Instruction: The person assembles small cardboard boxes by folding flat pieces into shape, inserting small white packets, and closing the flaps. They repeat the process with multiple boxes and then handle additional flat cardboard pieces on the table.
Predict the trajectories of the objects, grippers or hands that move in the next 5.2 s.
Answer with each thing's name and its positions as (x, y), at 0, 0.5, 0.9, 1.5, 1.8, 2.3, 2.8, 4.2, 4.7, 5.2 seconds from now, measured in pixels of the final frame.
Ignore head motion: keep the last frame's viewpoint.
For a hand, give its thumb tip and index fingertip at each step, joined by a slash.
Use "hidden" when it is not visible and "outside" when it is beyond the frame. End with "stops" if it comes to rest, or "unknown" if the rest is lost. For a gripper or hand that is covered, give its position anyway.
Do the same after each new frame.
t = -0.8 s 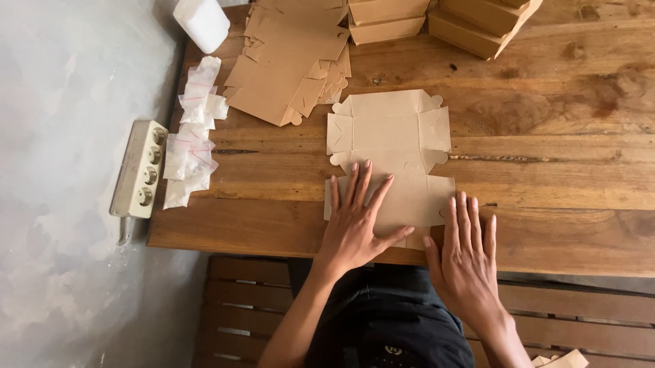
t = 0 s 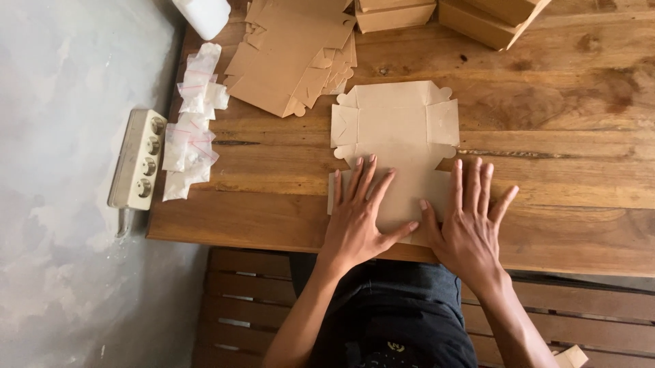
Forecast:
left hand: (415, 226)/(393, 169) (344, 253)/(323, 229) (356, 261)/(332, 229) (354, 241)/(356, 228) (354, 226)/(335, 180) (351, 214)/(327, 176) (351, 229)/(324, 192) (354, 211)/(327, 175) (346, 224)/(327, 187) (353, 225)/(323, 189)
right hand: (422, 206)/(459, 161) (411, 236)/(391, 198) (378, 232)/(388, 189) (377, 244)/(360, 218) (377, 243)/(358, 217) (378, 243)/(360, 215) stops

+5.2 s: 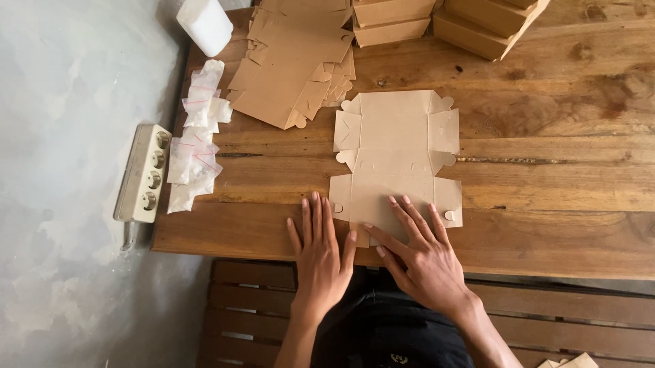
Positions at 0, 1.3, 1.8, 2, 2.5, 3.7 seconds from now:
left hand: (354, 232)/(324, 197) (356, 218)/(324, 183) (354, 229)/(324, 194) (354, 237)/(324, 202) (354, 216)/(321, 180) (346, 246)/(353, 231)
right hand: (379, 249)/(364, 222) (379, 249)/(363, 221) (379, 249)/(365, 221) (379, 250)/(365, 221) (379, 248)/(364, 221) (443, 252)/(433, 236)

